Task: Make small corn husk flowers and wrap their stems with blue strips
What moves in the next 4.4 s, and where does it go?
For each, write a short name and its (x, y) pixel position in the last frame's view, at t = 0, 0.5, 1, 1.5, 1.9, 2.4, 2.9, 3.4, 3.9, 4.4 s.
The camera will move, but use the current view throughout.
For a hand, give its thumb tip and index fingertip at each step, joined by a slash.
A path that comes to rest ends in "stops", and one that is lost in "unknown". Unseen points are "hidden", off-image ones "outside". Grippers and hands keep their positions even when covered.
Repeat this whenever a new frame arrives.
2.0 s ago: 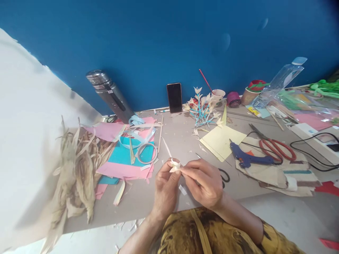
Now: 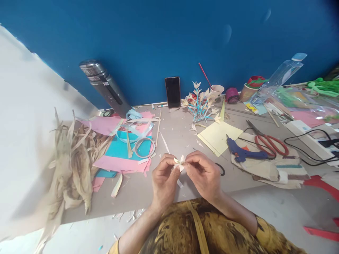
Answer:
small corn husk flower with short stem: (180, 163) (174, 162) (182, 163) (184, 161) (185, 159) (192, 159) (187, 158) (186, 157) (191, 165) (191, 164)
left hand: (181, 166)/(179, 169) (174, 162)/(176, 163) (183, 165)/(184, 167) (187, 165)/(185, 166) (187, 163)/(188, 165) (189, 167)/(193, 165) (192, 165)/(189, 166) (190, 161)/(188, 167) (194, 167)/(196, 173) (197, 171)/(192, 174)
right hand: (186, 163)/(186, 168) (186, 168)/(177, 164) (187, 161)/(185, 162) (188, 163)/(187, 163) (191, 162)/(190, 163) (194, 163)/(194, 163) (193, 162)/(193, 164) (193, 164)/(191, 163) (195, 169)/(188, 158) (201, 167)/(196, 161)

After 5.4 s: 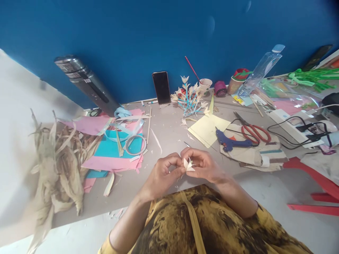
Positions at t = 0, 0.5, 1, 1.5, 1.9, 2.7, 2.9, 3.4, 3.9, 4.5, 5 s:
small corn husk flower with short stem: (189, 165) (193, 171) (194, 165) (189, 163) (185, 161) (177, 162) (177, 166) (179, 163) (182, 164) (171, 152) (171, 154)
left hand: (187, 168)/(184, 174) (189, 175)/(192, 174) (191, 170)/(193, 169) (188, 166)/(189, 171) (187, 163)/(188, 170) (186, 166)/(187, 167) (187, 168)/(188, 166) (188, 170)/(189, 161) (189, 169)/(183, 146) (179, 157)/(174, 156) (180, 160)/(174, 159)
right hand: (186, 173)/(186, 165) (191, 175)/(192, 172) (191, 171)/(193, 166) (188, 169)/(189, 165) (187, 166)/(185, 158) (186, 167)/(184, 168) (185, 169)/(184, 171) (187, 165)/(186, 166) (187, 163)/(189, 167) (183, 160)/(177, 159) (181, 156)/(180, 159)

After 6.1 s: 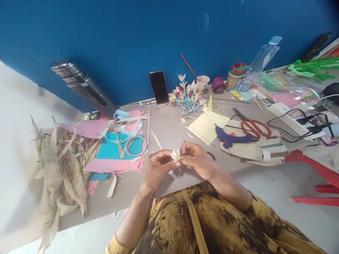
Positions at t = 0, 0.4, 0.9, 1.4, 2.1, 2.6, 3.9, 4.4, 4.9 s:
small corn husk flower with short stem: (176, 156) (177, 155) (171, 143) (165, 144) (184, 157) (179, 145) (125, 131) (154, 126) (162, 127)
left hand: (181, 165)/(177, 157) (181, 162)/(176, 161) (175, 148)/(174, 153) (168, 144)/(173, 148) (184, 171)/(187, 161) (183, 152)/(179, 153) (143, 141)/(143, 140) (163, 132)/(159, 133) (169, 131)/(169, 134)
right hand: (178, 161)/(185, 156) (178, 158)/(185, 157) (174, 147)/(179, 147) (168, 148)/(172, 149) (184, 167)/(187, 170) (183, 156)/(182, 157) (176, 148)/(173, 149) (189, 162)/(187, 165) (193, 154)/(194, 161)

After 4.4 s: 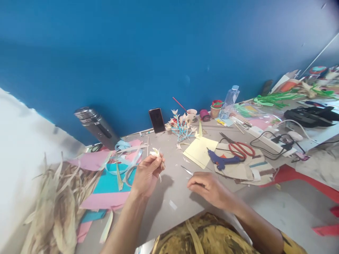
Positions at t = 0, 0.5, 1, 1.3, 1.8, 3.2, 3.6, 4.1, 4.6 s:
small corn husk flower with short stem: (156, 154) (162, 154) (166, 155) (165, 158) (163, 156) (163, 156) (158, 155) stops
small corn husk flower with long thin stem: (179, 146) (179, 146) (179, 146) (179, 146) (179, 146) (169, 138) (207, 73) (167, 141) (165, 144)
left hand: (163, 158)/(160, 160) (168, 157)/(168, 160) (171, 160)/(167, 160) (171, 161)/(166, 161) (169, 160)/(167, 159) (168, 160)/(164, 162) (164, 158)/(162, 161) (163, 157)/(161, 160) (164, 157)/(159, 157)
right hand: (188, 186)/(187, 191) (191, 178)/(193, 186) (198, 180)/(198, 187) (206, 179)/(205, 184) (203, 165)/(201, 166) (181, 153)/(181, 155) (188, 135)/(187, 135) (167, 165)/(168, 167) (165, 168)/(167, 170)

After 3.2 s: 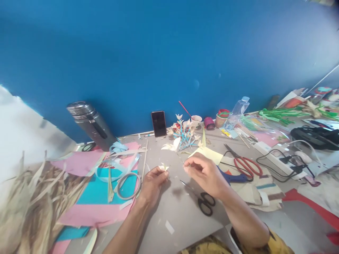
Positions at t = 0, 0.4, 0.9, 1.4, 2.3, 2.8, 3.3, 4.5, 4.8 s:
small corn husk flower with short stem: (164, 168) (159, 166) (157, 164) (158, 163) (153, 163) (154, 163) (154, 165) (159, 165) (162, 161)
small corn husk flower with long thin stem: (173, 147) (231, 82) (169, 150) (166, 152) (164, 152) (167, 153) (169, 154) (170, 152) (171, 153)
left hand: (170, 173)/(164, 175) (165, 170)/(162, 172) (164, 170)/(160, 171) (165, 170)/(159, 168) (162, 170)/(150, 164) (164, 171)/(152, 166) (165, 170)/(155, 169) (167, 171)/(161, 160) (168, 170)/(169, 168)
right hand: (186, 168)/(185, 170) (202, 154)/(200, 152) (167, 178)/(167, 180) (164, 182)/(166, 184) (163, 182)/(164, 184) (161, 185)/(162, 188) (165, 175)/(164, 178) (168, 174)/(171, 176) (170, 174)/(171, 177)

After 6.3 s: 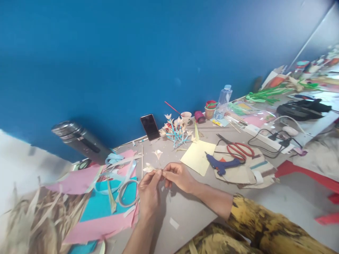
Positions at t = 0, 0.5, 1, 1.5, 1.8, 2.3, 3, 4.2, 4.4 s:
small corn husk flower with short stem: (149, 169) (142, 166) (135, 165) (140, 167) (140, 166) (155, 167) (153, 170) (155, 168) (156, 168)
small corn husk flower with long thin stem: (158, 155) (174, 149) (175, 160) stops
left hand: (161, 171)/(160, 175) (153, 168)/(149, 172) (148, 169)/(140, 172) (150, 169)/(142, 173) (153, 170)/(144, 173) (164, 173)/(159, 174) (164, 175)/(160, 177) stops
right hand: (161, 175)/(164, 177) (182, 164)/(182, 165) (210, 146)/(210, 147) (226, 211)/(220, 194) (234, 209)/(227, 209) (253, 175)/(252, 172) (188, 178)/(181, 179) (182, 189)/(180, 193) (182, 189)/(180, 193)

